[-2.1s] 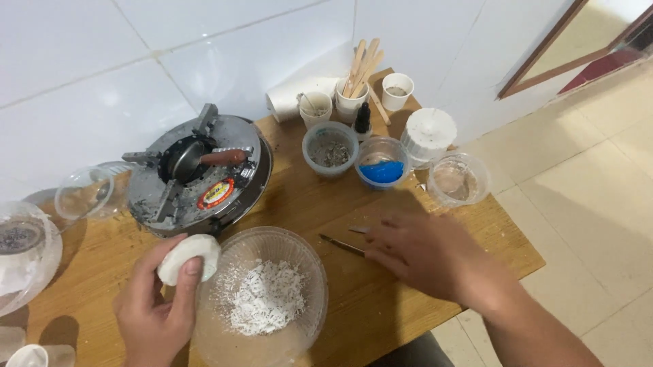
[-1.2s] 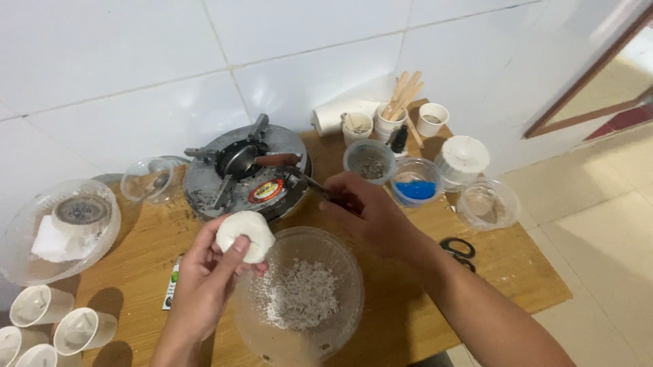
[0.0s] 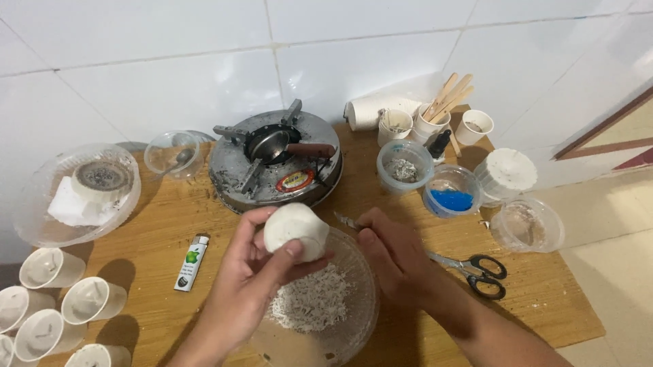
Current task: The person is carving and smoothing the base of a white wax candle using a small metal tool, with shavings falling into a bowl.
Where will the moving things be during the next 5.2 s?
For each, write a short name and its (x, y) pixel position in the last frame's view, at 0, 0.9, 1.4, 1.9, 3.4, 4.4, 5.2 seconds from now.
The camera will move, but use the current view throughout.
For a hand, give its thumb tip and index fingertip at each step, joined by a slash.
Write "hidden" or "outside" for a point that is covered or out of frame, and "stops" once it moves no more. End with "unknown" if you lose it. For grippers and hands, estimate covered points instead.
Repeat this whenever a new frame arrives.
round white wax candle: (296, 233) (296, 252) (302, 257) (301, 263) (295, 262) stops
small metal carving knife: (359, 227) (346, 265) (346, 268) (352, 271) (346, 267) (348, 270) (348, 264)
left hand: (295, 245)/(291, 217) (298, 261)/(296, 236) (306, 268)/(304, 241) (305, 275)/(301, 243) (296, 263)/(302, 237) (291, 264)/(295, 247) (297, 268)/(300, 238)
right hand: (363, 232)/(359, 242) (349, 264)/(325, 246) (347, 272)/(323, 233) (346, 277)/(322, 240) (343, 274)/(318, 241) (342, 277)/(320, 239) (341, 270)/(320, 235)

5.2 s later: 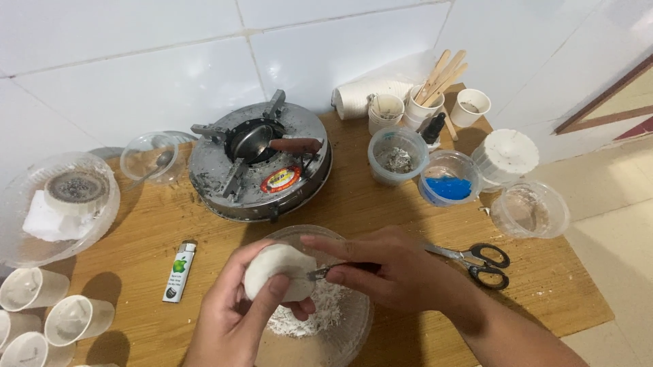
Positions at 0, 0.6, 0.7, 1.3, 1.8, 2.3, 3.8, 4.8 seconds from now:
small metal carving knife: (337, 270) (344, 290) (343, 290) (337, 287) (335, 287) (336, 287) (338, 288) (335, 279)
left hand: (282, 279)/(285, 245) (288, 280)/(299, 255) (286, 278)/(301, 253) stops
right hand: (330, 278)/(305, 242) (338, 305)/(306, 254) (338, 304)/(308, 251) (333, 298)/(305, 259) (332, 298)/(305, 262) (332, 296)/(306, 262) (330, 302)/(301, 247) (327, 286)/(301, 243)

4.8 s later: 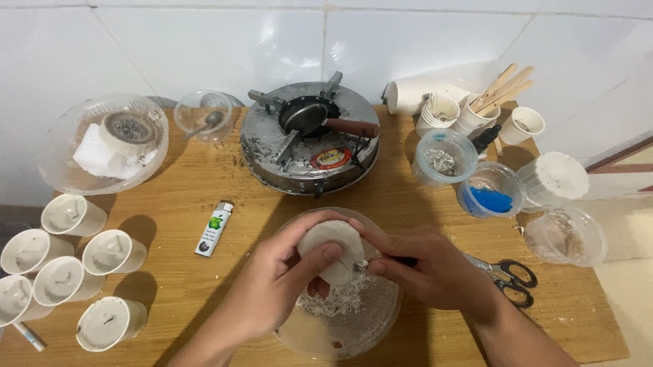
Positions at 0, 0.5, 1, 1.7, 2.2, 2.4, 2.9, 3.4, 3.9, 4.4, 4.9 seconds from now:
round white wax candle: (332, 252) (331, 250) (320, 252) (326, 255) (322, 249) (322, 251) (324, 255) (324, 256) (323, 250) (324, 251) (319, 247)
left hand: (338, 247)/(354, 227) (335, 248)/(346, 222) (324, 248)/(334, 224) (332, 250)/(346, 229) (328, 243)/(338, 220) (328, 246)/(340, 222) (330, 254)/(342, 227) (330, 256)/(343, 228) (329, 245)/(342, 223) (327, 244)/(338, 221) (324, 244)/(330, 218)

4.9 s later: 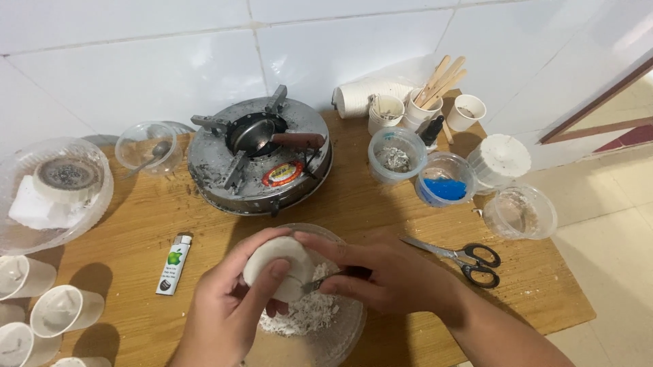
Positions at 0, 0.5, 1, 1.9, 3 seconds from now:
round white wax candle: (279, 268) (281, 275) (276, 269) (286, 290) (332, 261)
small metal carving knife: (329, 278) (333, 272) (331, 266) (364, 248) (378, 242)
left hand: (282, 265)/(288, 236) (289, 275)/(297, 242) (280, 271)/(285, 235) (299, 303)/(289, 266) (310, 323)/(312, 283)
right hand: (325, 289)/(301, 239) (328, 280)/(304, 244) (330, 274)/(307, 243) (359, 257)/(350, 244) (345, 264)/(341, 249)

